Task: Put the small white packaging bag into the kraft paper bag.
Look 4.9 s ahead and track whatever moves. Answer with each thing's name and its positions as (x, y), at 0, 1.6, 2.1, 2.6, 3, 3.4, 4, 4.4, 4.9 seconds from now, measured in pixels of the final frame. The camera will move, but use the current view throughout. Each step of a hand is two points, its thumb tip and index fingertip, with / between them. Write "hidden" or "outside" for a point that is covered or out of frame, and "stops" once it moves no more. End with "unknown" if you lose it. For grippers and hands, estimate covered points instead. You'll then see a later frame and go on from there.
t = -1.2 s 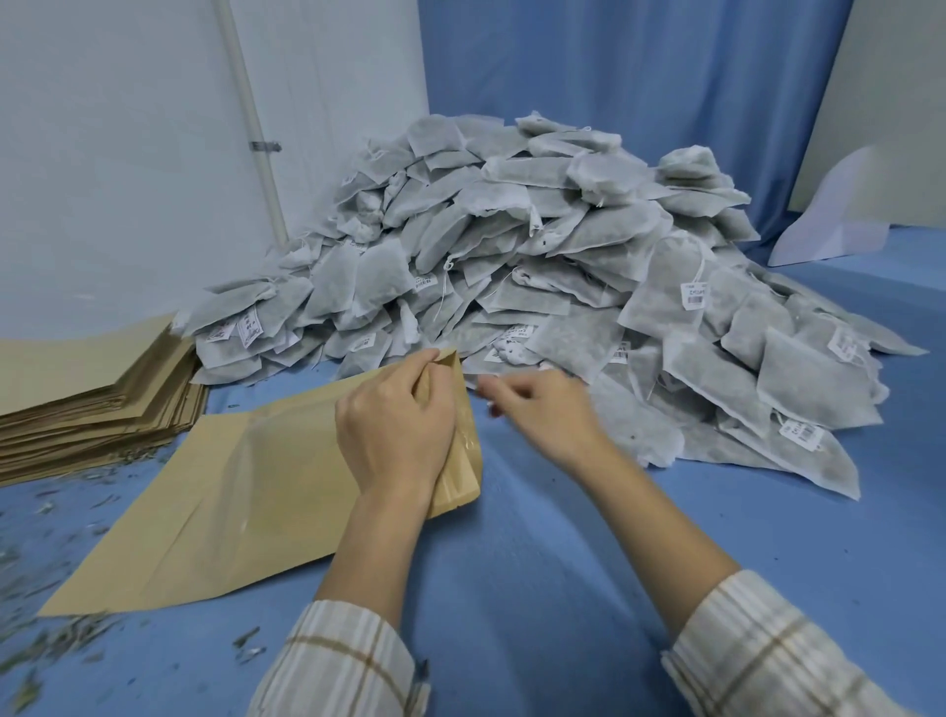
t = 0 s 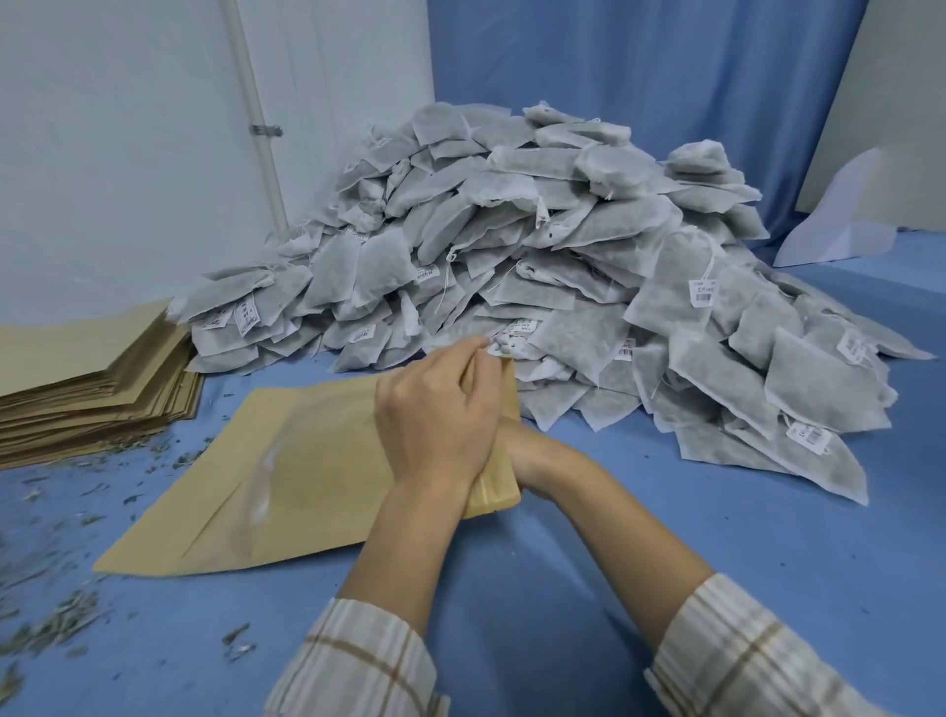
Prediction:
kraft paper bag with window: (318, 470) (289, 482) (304, 462) (289, 444) (268, 443) (262, 450) (264, 451) (261, 451) (325, 435)
small white sachet: hidden hidden hidden hidden (493, 364) (519, 370) (492, 407) (495, 376) hidden
left hand: (473, 349)/(489, 338) (443, 367)/(452, 397) (453, 351)/(462, 386) (427, 355)/(436, 384) (411, 352)/(417, 386) (417, 354)/(423, 385) (419, 360)/(415, 396) (412, 355)/(415, 391) (463, 346)/(467, 372)
right hand: (440, 433)/(444, 436) (446, 372)/(448, 386) unknown

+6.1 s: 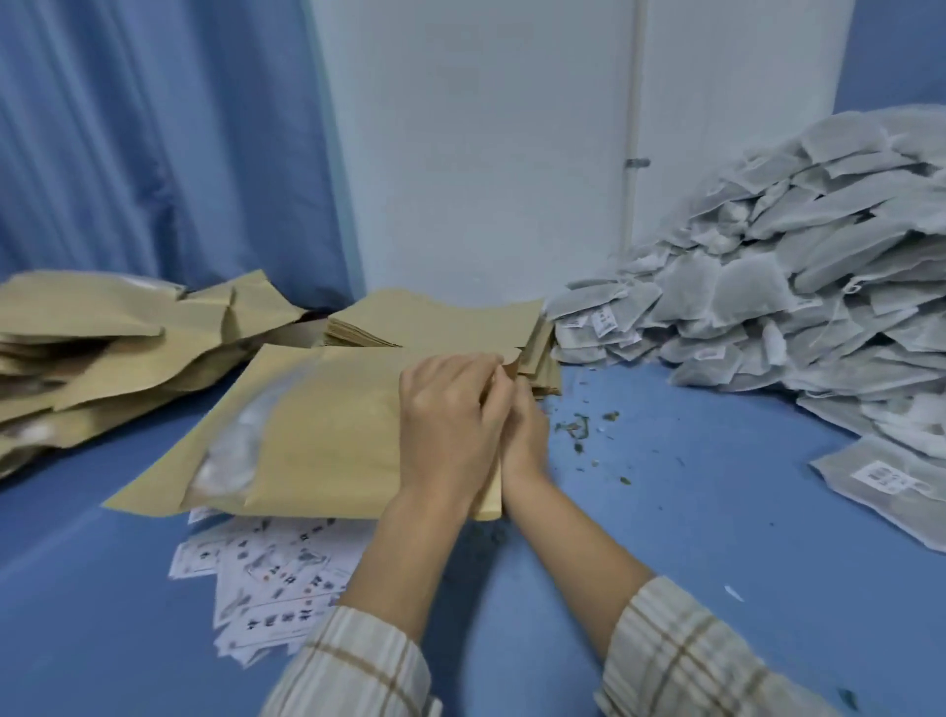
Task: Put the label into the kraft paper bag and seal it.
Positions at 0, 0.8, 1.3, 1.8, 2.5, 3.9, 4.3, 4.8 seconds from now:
kraft paper bag with window: (328, 432) (200, 478) (205, 479) (250, 465) (319, 454) (634, 380) (655, 373) (667, 347)
white printed paper label: hidden (412, 439) (414, 437) (420, 451) (430, 476) hidden hidden hidden
left hand: (492, 370)/(504, 379) (330, 393)/(336, 414) (330, 392)/(338, 418) (367, 391)/(382, 402) (434, 404)/(454, 401) (533, 180)/(530, 191) (559, 185)/(557, 198) (583, 162)/(585, 170)
right hand: (504, 381)/(491, 411) (397, 480)/(408, 446) (434, 427)/(439, 438) (390, 430)/(374, 441) (460, 430)/(461, 405) (774, 151)/(784, 179) (750, 172)/(792, 85) (706, 178)/(759, 173)

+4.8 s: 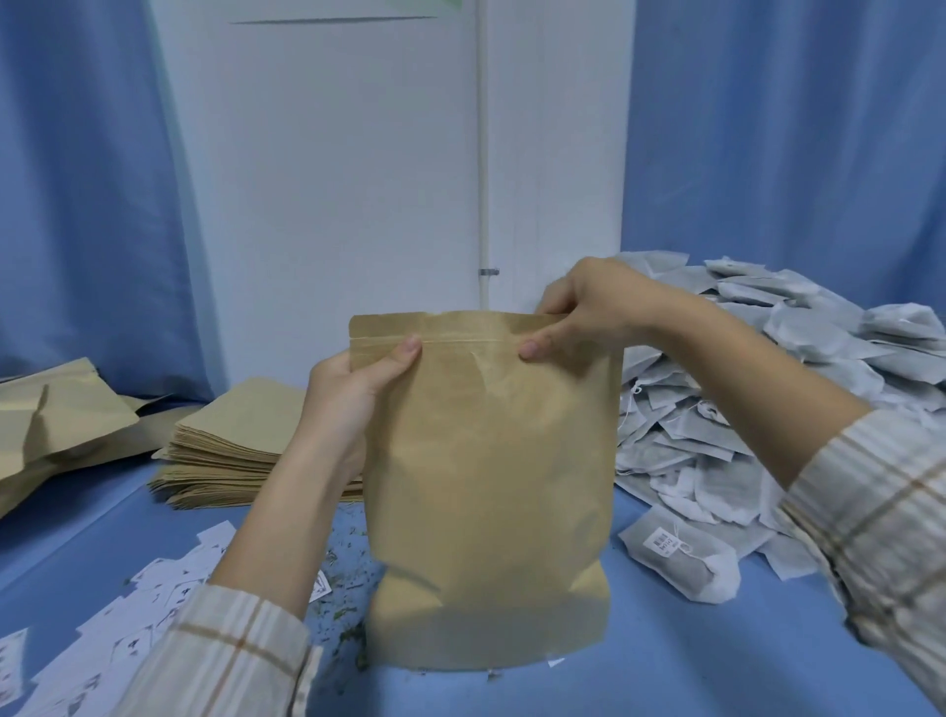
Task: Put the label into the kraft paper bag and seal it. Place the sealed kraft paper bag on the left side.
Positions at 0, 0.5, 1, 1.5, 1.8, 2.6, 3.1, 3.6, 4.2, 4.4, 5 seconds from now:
kraft paper bag with window: (491, 485) (509, 475) (513, 481) (518, 479) (525, 478) (510, 504) (473, 458) (557, 662) (659, 584) (575, 555) outside
left hand: (421, 339)/(424, 343) (446, 335)/(445, 341) (454, 337)/(458, 340) (435, 321)/(430, 343) (453, 320)/(451, 342) (422, 324)/(405, 346) (436, 298)/(405, 330) (769, 637)/(761, 621) (546, 566)/(491, 607) (528, 558)/(546, 576) (204, 481)/(240, 497)
right hand: (510, 355)/(546, 350) (493, 348)/(513, 344) (495, 347)/(504, 342) (467, 337)/(487, 341) (451, 346)/(470, 338) (516, 363)/(591, 337) (553, 334)/(609, 343) (694, 544)/(673, 560) (755, 566)/(729, 558) (672, 545)/(640, 535) (252, 426)/(254, 456)

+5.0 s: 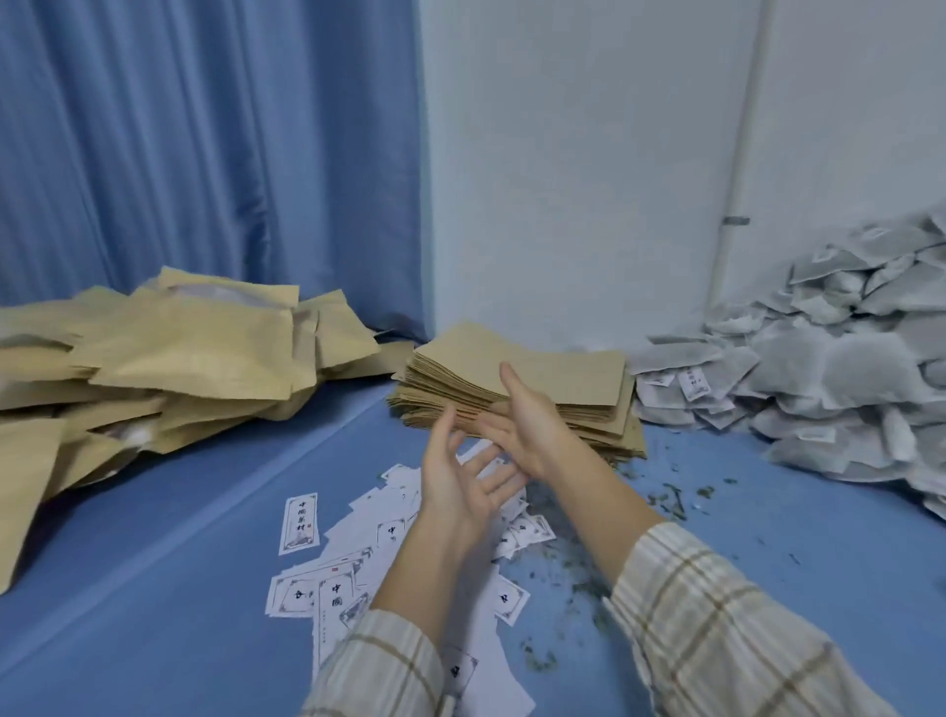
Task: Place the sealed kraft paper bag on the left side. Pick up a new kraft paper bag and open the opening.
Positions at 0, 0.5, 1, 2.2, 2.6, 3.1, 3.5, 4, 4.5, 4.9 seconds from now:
kraft paper bag with window: (525, 368) (518, 369) (534, 408) (676, 529) (670, 524) (670, 528) (689, 519) (695, 537) (728, 553) (750, 586)
left hand: (466, 402)/(481, 425) (471, 405)/(483, 429) (510, 423)/(513, 416) (841, 592)/(822, 554) (809, 559)/(777, 555) (762, 674)/(780, 668) (752, 576)/(742, 607) (762, 613)/(797, 644) (910, 622)/(906, 629) outside/(932, 563)
right hand: (498, 359)/(487, 389) (533, 424)/(548, 387) (590, 455)/(585, 458) (803, 560)/(810, 576) (806, 553)/(799, 571) (821, 585)/(848, 630) (815, 606)/(816, 614) (831, 618)/(844, 618) (918, 609)/(861, 683) (916, 641)/(880, 560)

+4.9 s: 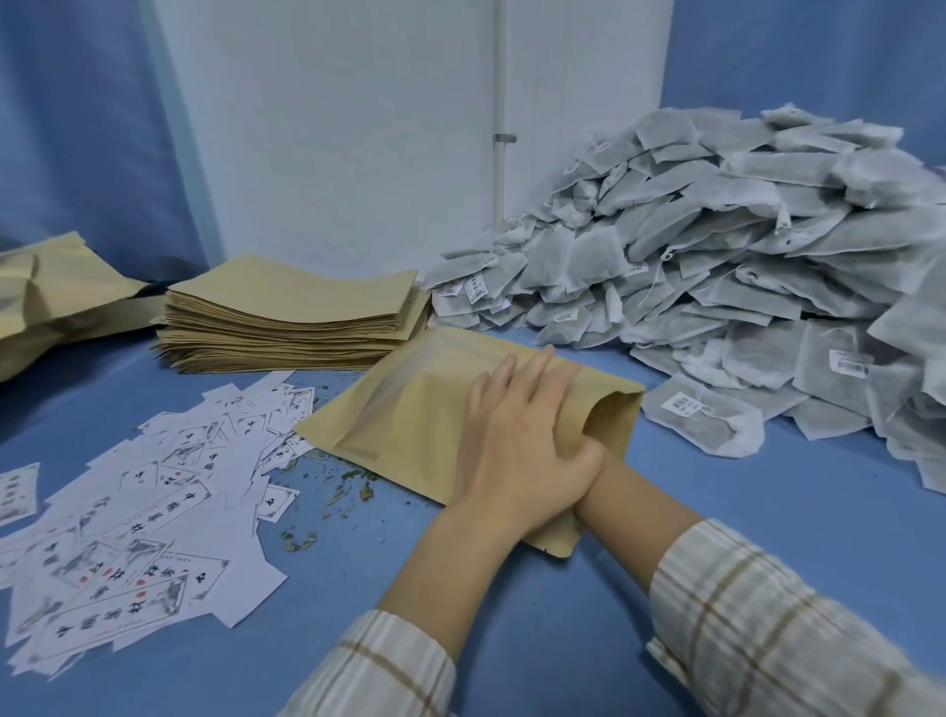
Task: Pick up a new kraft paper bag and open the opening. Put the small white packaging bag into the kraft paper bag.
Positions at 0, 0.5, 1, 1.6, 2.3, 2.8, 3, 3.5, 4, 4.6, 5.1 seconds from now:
kraft paper bag with window: (458, 417) (465, 389) (462, 396) (467, 389) (511, 390) (497, 387) (506, 383) (503, 385) (503, 384) (541, 384) (526, 381)
small white sachet: (704, 415) (704, 415) (703, 377) hidden hidden hidden hidden hidden hidden hidden hidden
small white sachet: hidden hidden (768, 347) (768, 347) (767, 345) (690, 349) hidden hidden hidden hidden hidden
small white sachet: hidden hidden hidden (775, 374) (775, 374) (775, 374) (775, 374) (742, 388) (704, 342) hidden hidden
small white sachet: hidden hidden hidden hidden hidden hidden (747, 350) (747, 350) (747, 350) (747, 350) (726, 356)
left hand: (582, 436)/(579, 367) (585, 337)/(587, 336) (599, 358)/(598, 366) (587, 340)/(588, 361) (638, 338)/(633, 363) (610, 319)/(612, 343) (626, 322)/(626, 343) (627, 333)/(626, 355) (620, 321)/(620, 346) (683, 336)/(678, 357) (650, 325)/(648, 350)
right hand: (562, 422)/(548, 374) (630, 383)/(624, 365) (712, 404)/(707, 386) (582, 395)/(578, 387) (779, 368)/(768, 359) (720, 362)/(704, 354) (648, 368)/(651, 364) (722, 404)/(753, 381) (741, 328)/(738, 332) (634, 400)/(645, 401) (746, 364)/(744, 366)

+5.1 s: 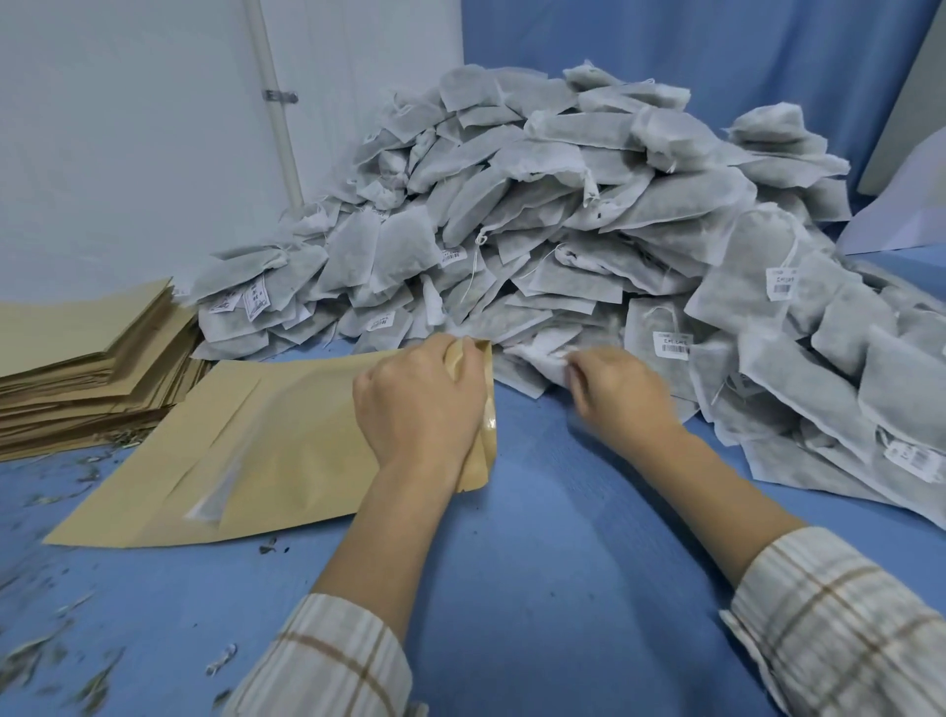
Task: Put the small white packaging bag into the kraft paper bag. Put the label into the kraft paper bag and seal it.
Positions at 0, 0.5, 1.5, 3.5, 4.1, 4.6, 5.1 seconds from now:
kraft paper bag with window: (288, 444) (284, 442) (283, 440) outside outside outside outside
small white sachet: (550, 359) (496, 399) hidden hidden hidden hidden hidden
left hand: (451, 336)/(458, 367) (445, 321)/(452, 343) (448, 325)/(457, 353) (366, 353)/(373, 410) outside outside outside
right hand: (575, 361)/(574, 362) (489, 373)/(491, 367) (543, 355)/(517, 357) unknown

